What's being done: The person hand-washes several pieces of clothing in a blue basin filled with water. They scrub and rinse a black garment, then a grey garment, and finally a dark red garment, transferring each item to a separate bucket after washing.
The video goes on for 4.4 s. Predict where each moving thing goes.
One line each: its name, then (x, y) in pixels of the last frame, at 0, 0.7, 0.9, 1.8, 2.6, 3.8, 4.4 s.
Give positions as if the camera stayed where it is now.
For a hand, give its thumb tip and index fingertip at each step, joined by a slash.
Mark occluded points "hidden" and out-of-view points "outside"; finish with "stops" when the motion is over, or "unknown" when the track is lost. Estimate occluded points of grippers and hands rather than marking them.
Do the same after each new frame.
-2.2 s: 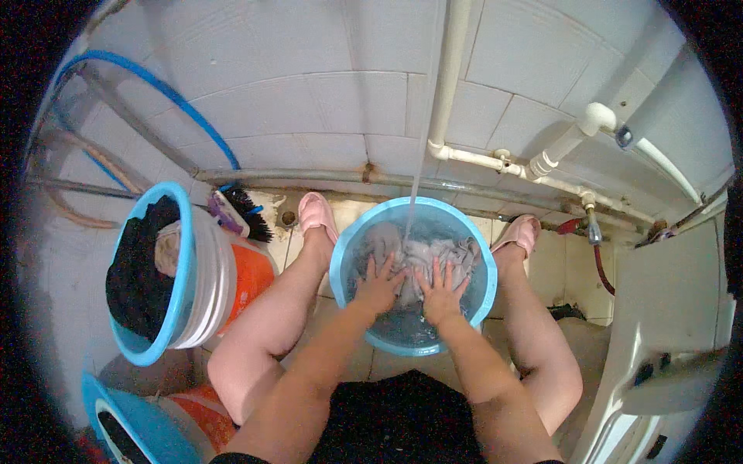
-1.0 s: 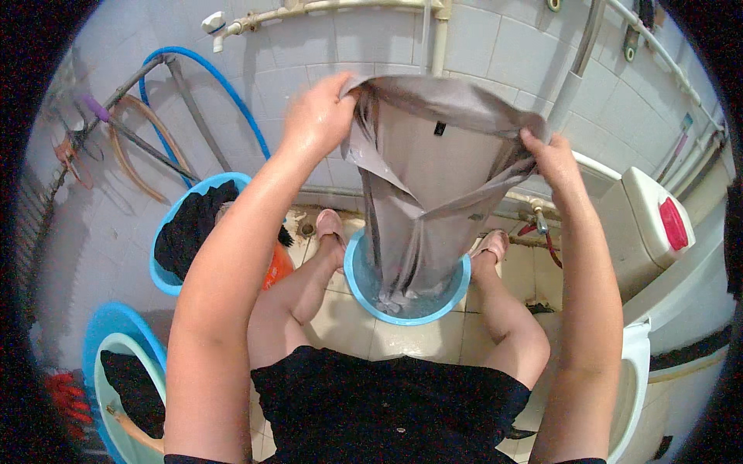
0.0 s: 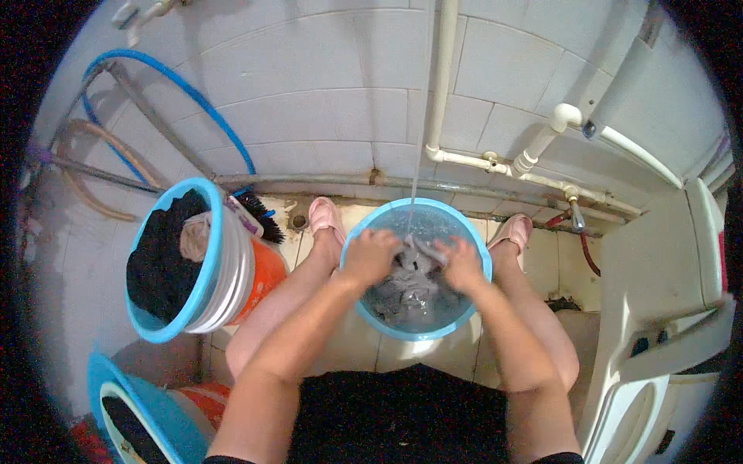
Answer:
grey garment: (411, 278) (417, 285) (430, 287) (414, 278) (414, 288) (415, 274) (414, 263)
left hand: (391, 255)/(399, 243) (400, 287)/(396, 263) (430, 249)/(431, 227) (381, 284)/(390, 260) (391, 253)/(420, 259) (390, 308)/(399, 288) (398, 253)/(417, 252)
right hand: (444, 265)/(439, 244) (431, 279)/(430, 278) (418, 248)/(420, 223) (437, 285)/(445, 258) (389, 324)/(391, 312) (438, 307)/(436, 286) (420, 295)/(433, 266)

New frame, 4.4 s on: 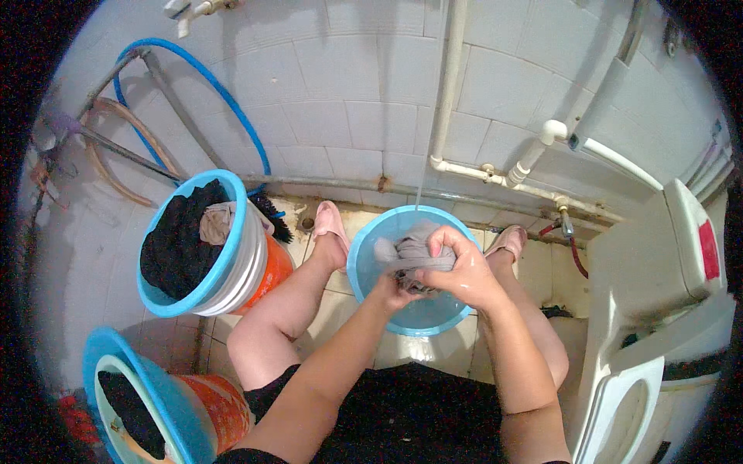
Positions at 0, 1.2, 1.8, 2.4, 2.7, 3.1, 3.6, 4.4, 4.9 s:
grey garment: (416, 258) (424, 252) (406, 258) (91, 381) (128, 412) stops
black garment: (178, 244) (178, 244) (178, 244) (178, 244) (178, 244) (189, 236) (148, 184) (438, 250) (460, 242)
left hand: (400, 251)/(418, 252) (399, 214)/(407, 204) (380, 224)/(381, 216) (60, 323)/(64, 298) (106, 346)/(95, 339) (194, 265)/(165, 228) (104, 166)/(96, 153) (388, 242)/(390, 213) (393, 278)/(394, 252)
right hand: (421, 281)/(433, 255) (467, 231)/(434, 222) (446, 235)/(411, 240) (396, 204)/(389, 207) (407, 220)/(403, 223) (432, 242)/(429, 245) (421, 245)/(416, 248) (516, 220)/(510, 207) (536, 159)/(523, 146)

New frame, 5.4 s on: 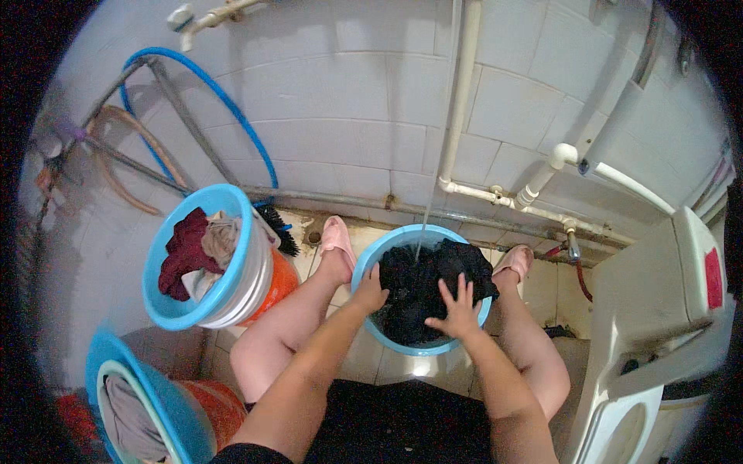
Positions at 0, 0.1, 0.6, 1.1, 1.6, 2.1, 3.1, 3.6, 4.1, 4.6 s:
black garment: (427, 288) (431, 288) (426, 304) (420, 280) (426, 285) (439, 272) (420, 305) (421, 273) (421, 281) (425, 297)
left hand: (385, 291)/(377, 263) (390, 299)/(385, 269) (399, 321)/(401, 315) (400, 218)/(404, 213) (350, 178)/(357, 184) (377, 235)/(371, 182) (401, 318)/(399, 310) (339, 204)/(347, 207) (371, 225)/(367, 225) (392, 317)/(408, 297)
right hand: (431, 324)/(445, 280) (427, 335)/(435, 295) (444, 326)/(444, 314) (432, 313)/(448, 288) (471, 278)/(468, 271) (508, 248)/(519, 210) (456, 306)/(454, 296) (489, 246)/(480, 215) (499, 269)/(506, 253) (445, 319)/(434, 299)

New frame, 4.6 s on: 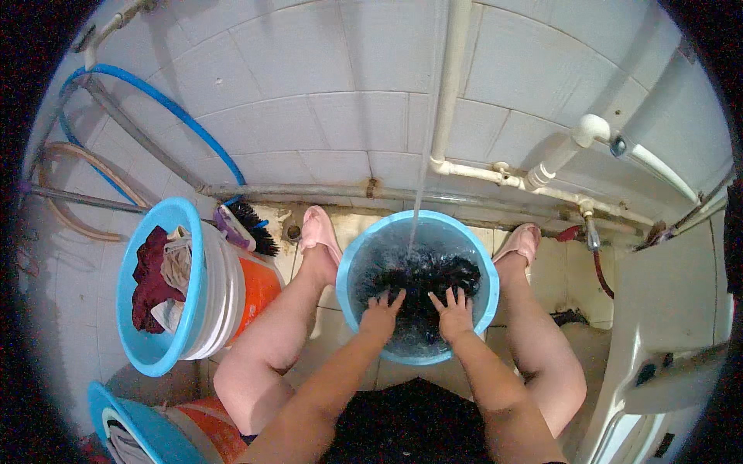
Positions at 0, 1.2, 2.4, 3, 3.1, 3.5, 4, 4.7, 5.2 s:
black garment: (420, 290) (446, 283) (416, 297) (454, 289) (481, 306) (421, 310) (417, 286) (414, 304) (442, 292)
left hand: (385, 316)/(400, 291) (218, 159)/(231, 112) (384, 317)/(387, 311) (169, 92)/(196, 58) unknown
right hand: (445, 313)/(431, 292) (632, 150)/(625, 103) (446, 315)/(444, 306) (665, 150)/(652, 109) unknown

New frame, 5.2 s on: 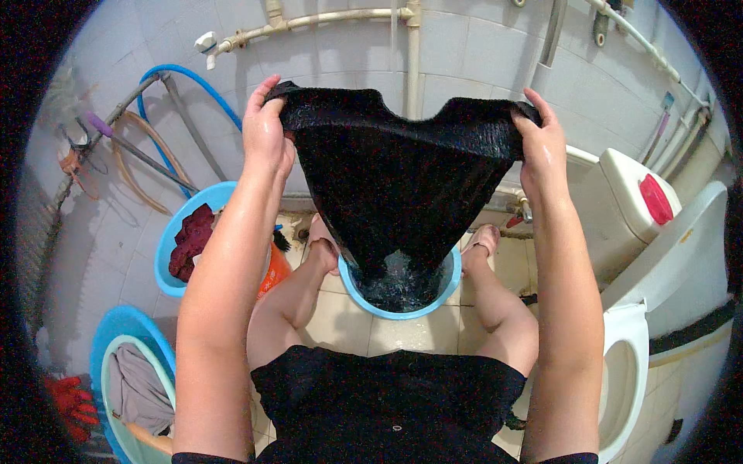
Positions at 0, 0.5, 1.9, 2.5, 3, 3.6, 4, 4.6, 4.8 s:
black garment: (401, 186) (395, 265) (398, 243) (337, 97) (398, 261) (404, 282) (403, 259) (402, 260) (405, 276)
left hand: (284, 103)/(286, 79) (374, 280)/(388, 261) (377, 181)/(376, 169) (255, 35)/(265, 18) (377, 284)/(377, 253) (380, 304)/(380, 295) (380, 314)/(377, 302) (382, 325)/(380, 307) (379, 328)/(378, 310)
right hand: (510, 120)/(521, 96) (417, 289)/(407, 268) (412, 234)/(433, 177) (434, 199)/(429, 194) (417, 280)/(405, 255) (416, 315)/(416, 310) (438, 233)/(437, 202) (439, 249)/(421, 216) (416, 285)/(398, 263)

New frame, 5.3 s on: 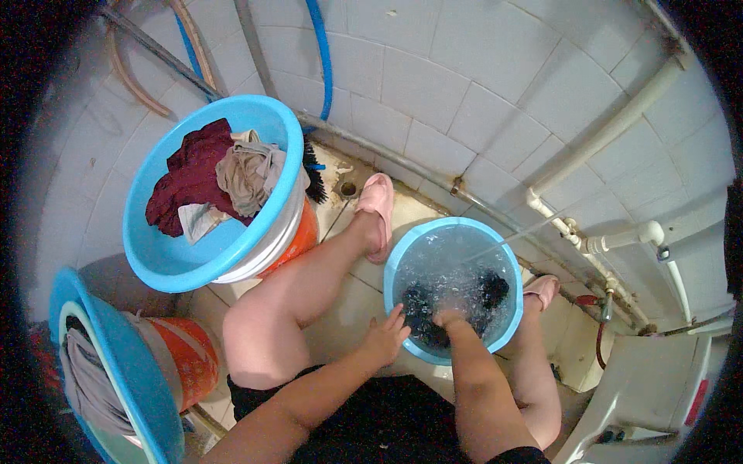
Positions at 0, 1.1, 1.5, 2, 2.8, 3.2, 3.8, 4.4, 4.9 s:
black garment: (450, 304) (463, 323) (463, 323) (451, 304) (443, 303) (481, 339) (479, 313) (433, 297) (455, 305)
left hand: (395, 342)/(402, 330) (411, 326)/(416, 299) (416, 326)/(423, 297) (392, 315)/(410, 296) (386, 323)/(401, 306) (470, 331)/(487, 273) (474, 272)/(505, 258) (415, 304)/(424, 296) (418, 319)/(431, 302)

